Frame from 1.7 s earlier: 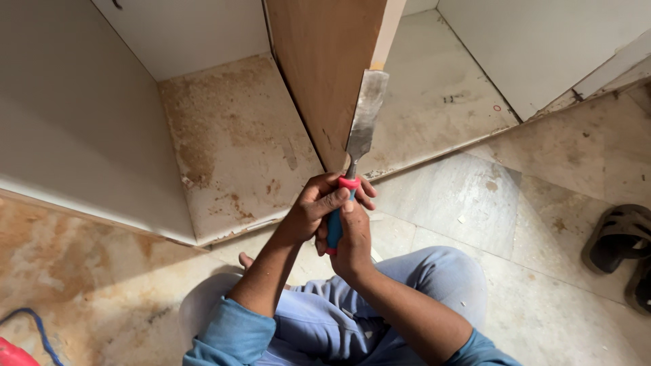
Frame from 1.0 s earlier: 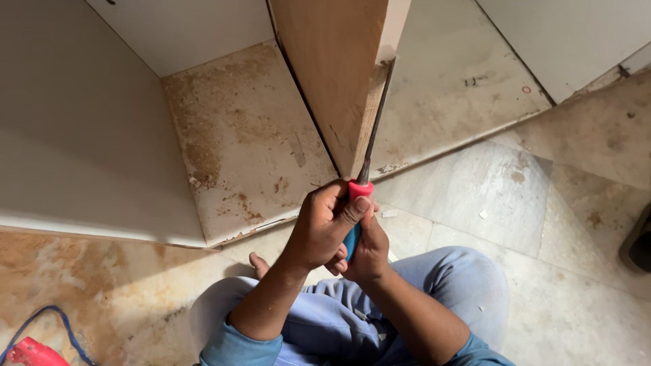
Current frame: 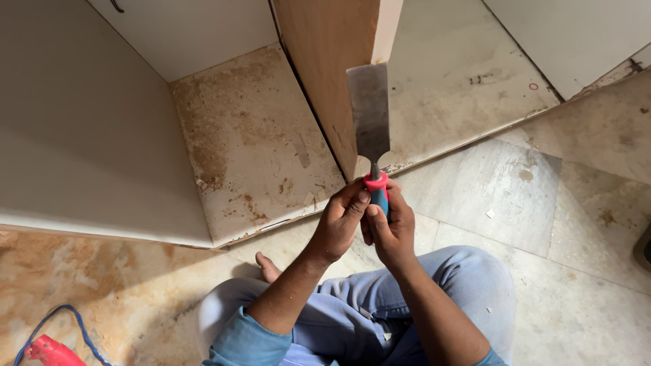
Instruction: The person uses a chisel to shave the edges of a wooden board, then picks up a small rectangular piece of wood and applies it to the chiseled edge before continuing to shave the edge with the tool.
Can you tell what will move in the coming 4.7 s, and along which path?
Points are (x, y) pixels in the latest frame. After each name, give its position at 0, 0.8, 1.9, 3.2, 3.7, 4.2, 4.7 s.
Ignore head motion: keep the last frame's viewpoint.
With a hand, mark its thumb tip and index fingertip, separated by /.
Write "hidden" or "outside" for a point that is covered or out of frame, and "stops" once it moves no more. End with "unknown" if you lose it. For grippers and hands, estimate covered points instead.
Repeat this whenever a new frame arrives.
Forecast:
wide chisel with red and blue handle: (373, 156) (375, 156) (388, 198) (379, 152) (375, 155) stops
left hand: (366, 191)/(388, 185) (370, 199)/(389, 199) (384, 219)/(398, 223) (362, 193)/(390, 190) (369, 193)/(384, 189) (362, 192)/(386, 186) (371, 197)/(382, 192)
right hand: (374, 207)/(369, 189) (384, 209)/(355, 213) (387, 245)/(394, 226) (366, 215)/(388, 178) (370, 219)/(385, 176) (365, 217)/(387, 181) (370, 221)/(383, 178)

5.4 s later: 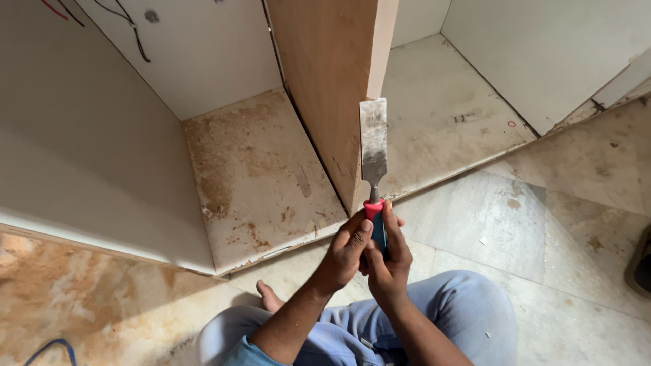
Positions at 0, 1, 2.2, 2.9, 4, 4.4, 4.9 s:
wide chisel with red and blue handle: (374, 181) (376, 182) (369, 179) (373, 187) (388, 171) (381, 167) (381, 172)
left hand: (366, 222)/(388, 210) (367, 216)/(392, 210) (362, 218)/(383, 210) (370, 221)/(383, 216) (388, 238)/(390, 203) (385, 244)/(379, 199) (391, 249)/(378, 206)
right hand: (369, 240)/(387, 203) (370, 240)/(388, 204) (364, 242)/(384, 205) (372, 243)/(386, 205) (381, 221)/(399, 195) (377, 230)/(396, 191) (382, 231)/(393, 193)

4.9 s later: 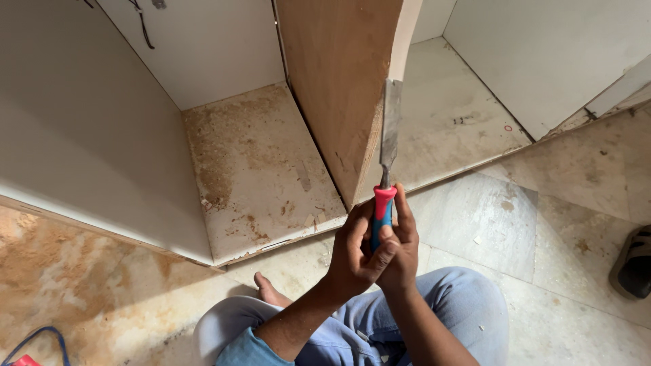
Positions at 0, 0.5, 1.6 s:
wide chisel with red and blue handle: (387, 168) (381, 150) (426, 155)
left hand: (396, 244)/(383, 201) (377, 233)/(384, 196) (382, 241)/(384, 203)
right hand: (385, 226)/(396, 190) (374, 218)/(389, 191) (390, 223)/(425, 196)

